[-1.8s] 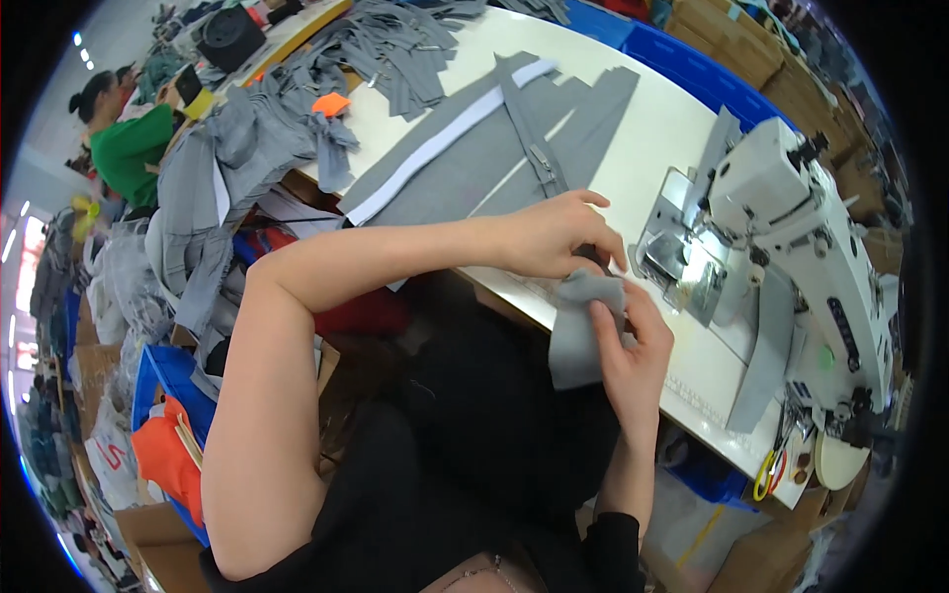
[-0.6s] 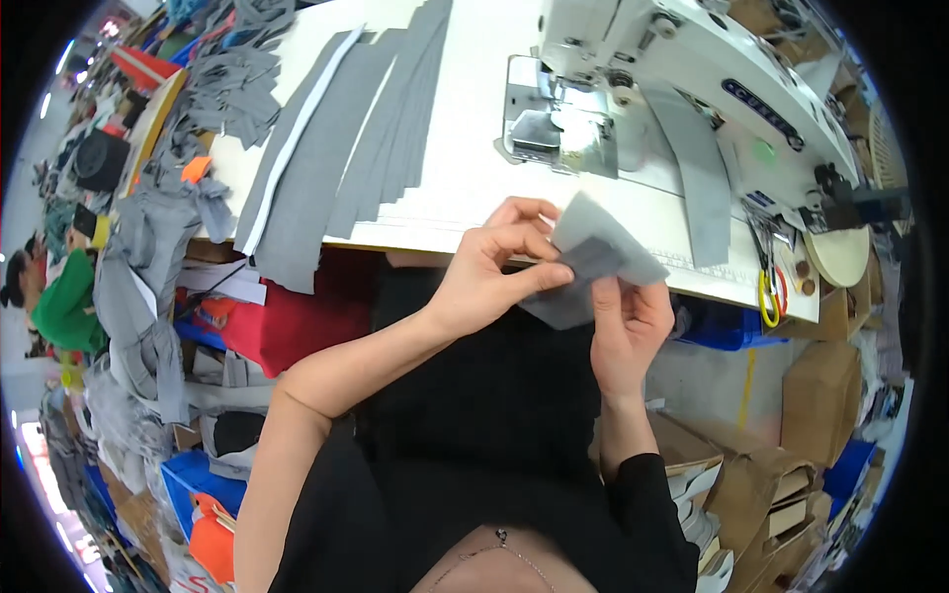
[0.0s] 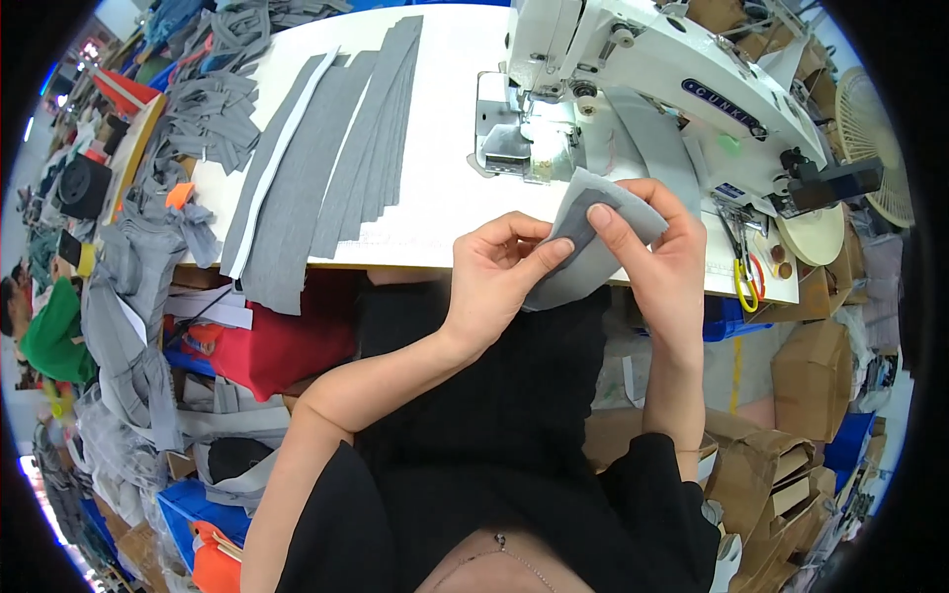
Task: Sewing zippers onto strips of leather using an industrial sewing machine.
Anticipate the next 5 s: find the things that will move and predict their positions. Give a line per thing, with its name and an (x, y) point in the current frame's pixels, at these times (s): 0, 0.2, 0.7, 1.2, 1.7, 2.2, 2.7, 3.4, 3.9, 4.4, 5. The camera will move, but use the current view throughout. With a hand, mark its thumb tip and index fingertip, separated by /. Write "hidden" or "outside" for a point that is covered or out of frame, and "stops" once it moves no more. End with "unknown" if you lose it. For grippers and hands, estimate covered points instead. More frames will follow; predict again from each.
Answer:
light grey leather strip: (581, 276) (589, 261) (594, 254) (583, 264) (581, 265) (586, 266) (583, 267) (583, 267) (589, 259) (571, 165) (571, 165)
grey zipper with metal pulls: (560, 259) (552, 262) (557, 252) (545, 251) (542, 241) (545, 239) (544, 244) (546, 241) (544, 238) (525, 299) (525, 299)
narrow grey fabric strip: hidden hidden hidden hidden hidden hidden hidden hidden hidden (378, 145) (455, 203)
left hand: (564, 245)/(560, 229) (572, 219)/(572, 204) (573, 201)/(575, 190) (531, 191)/(512, 162) (522, 205)/(505, 173) (530, 216)/(513, 183) (485, 121)/(499, 104) (506, 87)/(521, 77) (393, 83)/(393, 74) (365, 148)/(346, 145) (437, 138)/(438, 147)
right hand: (595, 211)/(601, 200) (592, 206)/(598, 204) (607, 185)/(614, 178) (566, 165)/(579, 173) (544, 138)/(558, 140) (541, 137)/(565, 131) (542, 129)/(561, 129) (544, 133)/(562, 135) (547, 133)/(562, 131) (576, 152)/(587, 129) (452, 263)/(481, 247)

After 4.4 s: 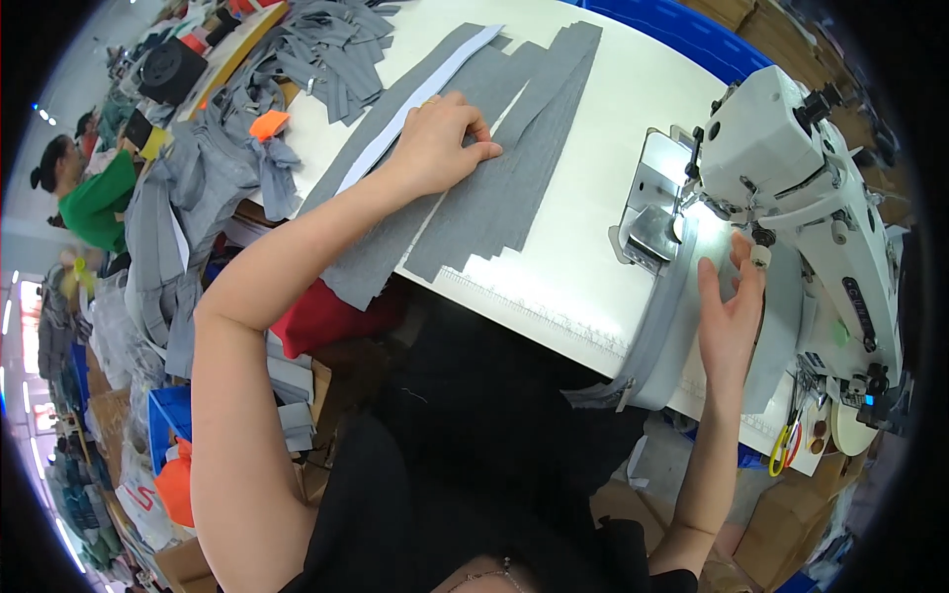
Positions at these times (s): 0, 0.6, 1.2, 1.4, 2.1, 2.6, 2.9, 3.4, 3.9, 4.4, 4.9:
narrow grey fabric strip: (512, 156) (577, 272) (612, 327) (626, 343) (632, 358) (632, 323) (622, 315) (626, 324) (612, 315) (623, 326) (623, 320)
left hand: (496, 154)/(476, 140) (586, 189)/(579, 193) (651, 261)/(648, 272) (655, 267)/(644, 268) (666, 308)/(675, 302) (667, 232)/(669, 223) (645, 219)/(651, 202) (639, 257)/(663, 243) (641, 235)/(660, 234) (640, 249)/(661, 242) (630, 244)/(658, 230)
right hand: (710, 264)/(727, 241) (548, 338)/(583, 334) (628, 325)/(654, 310) (647, 327)/(671, 317) (658, 327)/(659, 329) (654, 305)/(650, 305) (649, 285)/(650, 280) (658, 275)/(677, 279) (655, 256)/(671, 270) (665, 262)/(677, 264) (658, 257)/(674, 270)

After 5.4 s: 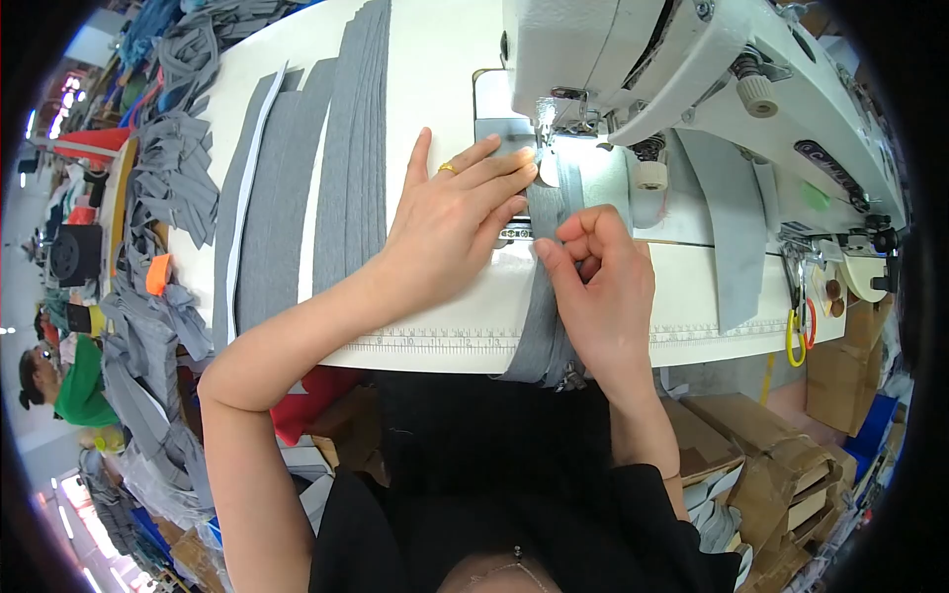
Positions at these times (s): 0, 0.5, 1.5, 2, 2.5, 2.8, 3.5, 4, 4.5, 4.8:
light grey leather strip: (607, 185) (607, 185) (607, 185) (603, 336) (603, 342) (602, 343) (599, 343) (602, 341) stops
grey zipper with metal pulls: (564, 356) (564, 356) (564, 356) (569, 319) stops
left hand: (511, 206)/(526, 174) (514, 206)/(528, 176) (524, 218)/(531, 194) (520, 189)/(524, 174) (527, 159)/(515, 158) (522, 151)/(506, 152) (525, 204)/(525, 189) (530, 199)/(528, 192) (529, 217)/(534, 198) (526, 213)/(534, 192)
right hand: (540, 250)/(562, 244) (542, 256)/(574, 246) (555, 210)/(583, 222) (547, 228)/(554, 198) (544, 231)/(553, 201) (541, 234)/(549, 198) (541, 235)/(566, 211) (544, 230)/(568, 217) (549, 224)/(571, 219) (550, 216)/(572, 213)

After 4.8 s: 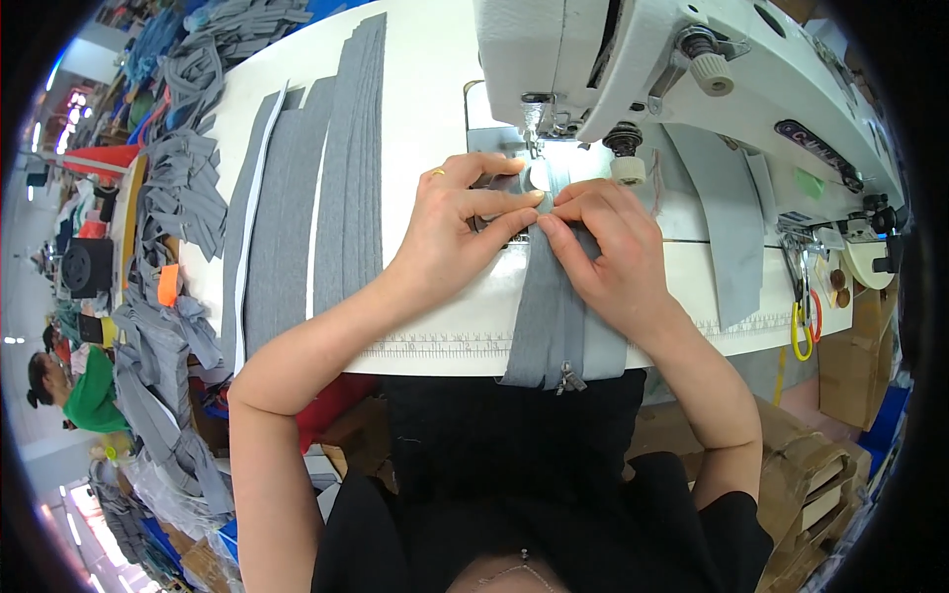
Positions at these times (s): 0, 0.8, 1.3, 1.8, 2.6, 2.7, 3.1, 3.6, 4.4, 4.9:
light grey leather strip: (603, 341) (600, 302) (600, 302) (602, 318) (599, 391) (599, 389) (596, 371) (595, 340) (590, 316) (592, 290)
grey zipper with metal pulls: (568, 326) (563, 294) (561, 306) (568, 322) (567, 384) (568, 382) (562, 367) (551, 330) (549, 326) (551, 298)
narrow grey fabric strip: (535, 296) (536, 297) (497, 373) (533, 328) (539, 396) (540, 396) (530, 381) (517, 299) (529, 293) (527, 289)
left hand: (525, 222)/(532, 201) (537, 320)/(518, 302) (493, 426)/(530, 412) (551, 391)/(554, 380) (563, 456)/(561, 441) (564, 456)/(562, 441) (552, 450)/(547, 436) (495, 241)/(520, 195) (523, 219)/(532, 204) (518, 217)/(540, 194)
right hand: (547, 224)/(569, 220) (552, 387)/(577, 381) (550, 398)/(559, 403) (556, 412)/(563, 419) (557, 503)/(568, 498) (558, 497)/(559, 497) (565, 501)/(556, 492) (551, 499)/(544, 494) (535, 496)/(525, 491) (533, 481)/(522, 474)

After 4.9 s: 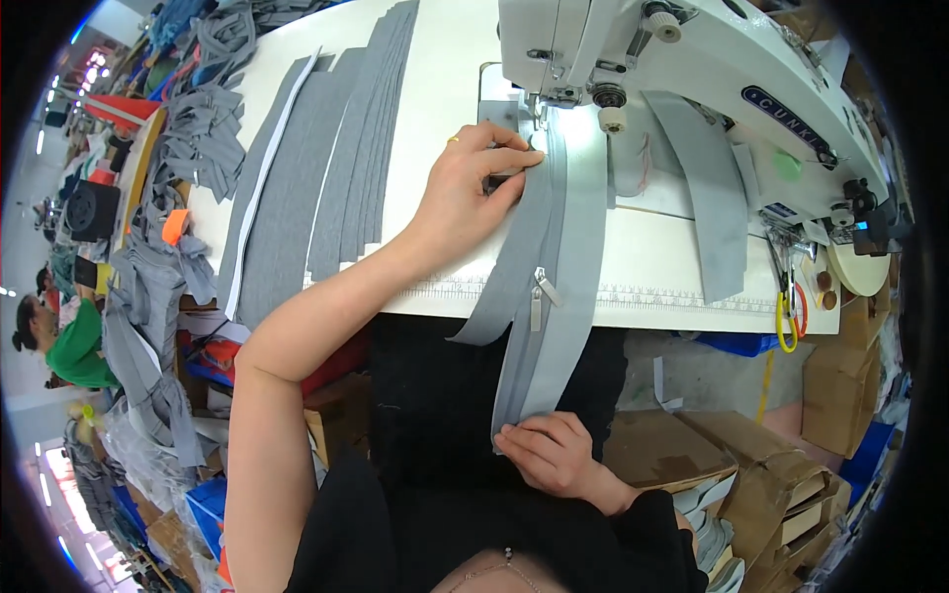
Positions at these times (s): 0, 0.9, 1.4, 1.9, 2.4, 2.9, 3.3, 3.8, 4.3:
light grey leather strip: (581, 259) (581, 240) (581, 236) (581, 221) (582, 221) (580, 264) (579, 249) (581, 249) (589, 214)
grey zipper with metal pulls: (541, 270) (542, 251) (544, 254) (544, 239) (545, 238) (553, 247) (551, 246) (555, 247) (552, 232)
narrow grey fabric strip: (519, 245) (506, 261) (511, 254) (511, 250) (512, 246) (539, 250) (539, 247) (542, 246) (487, 144)
left hand: (516, 177)/(538, 158) (516, 178)/(541, 162) (519, 182)/(540, 166) (515, 179)/(544, 160) (511, 191)/(549, 179) (524, 215)/(547, 205) (517, 216)/(546, 207) (516, 211)/(550, 208) (525, 155)/(538, 160)
right hand: (511, 448)/(501, 438) (509, 404)/(504, 392) (512, 393)/(506, 380) (514, 370)/(510, 354) (513, 363)/(511, 348) (577, 214)/(587, 202) (579, 162)/(592, 157) (590, 167)/(594, 150) (551, 343)/(538, 327)

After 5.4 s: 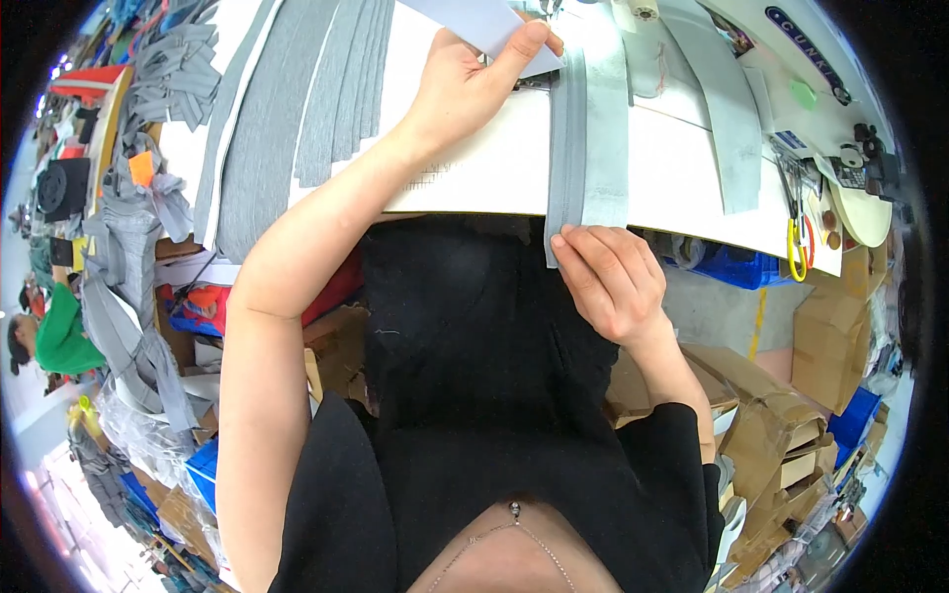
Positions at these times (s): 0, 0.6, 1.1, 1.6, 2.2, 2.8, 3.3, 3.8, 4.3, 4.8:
light grey leather strip: (605, 119) (612, 125) (605, 122) (601, 124) (604, 122) (601, 110) (602, 92) (602, 89) (603, 76) (604, 71)
grey zipper with metal pulls: (566, 133) (571, 135) (571, 133) (560, 139) (564, 144) (565, 129) (569, 112) (571, 107) (574, 92) (575, 84)
narrow grey fabric strip: (489, 27) (507, 67) (540, 135) (524, 126) (537, 143) (541, 128) (548, 108) (551, 108) (554, 94) (559, 86)
left hand: (550, 53)/(563, 57) (536, 118)/(555, 85) (513, 66)/(531, 58) (525, 73)/(554, 59) (542, 84)/(553, 74) (529, 82)/(546, 63) (523, 73)/(548, 60) (524, 82)/(550, 66) (522, 77)/(555, 58) (530, 86)/(565, 69)
right hand: (572, 260)/(565, 238) (573, 268)/(565, 245) (570, 267)/(561, 246) (565, 272)/(555, 248) (567, 275)/(552, 249) (562, 244)/(550, 223) (561, 219)/(554, 192) (563, 213)/(558, 185) (563, 183)/(563, 158) (572, 159)/(566, 136)

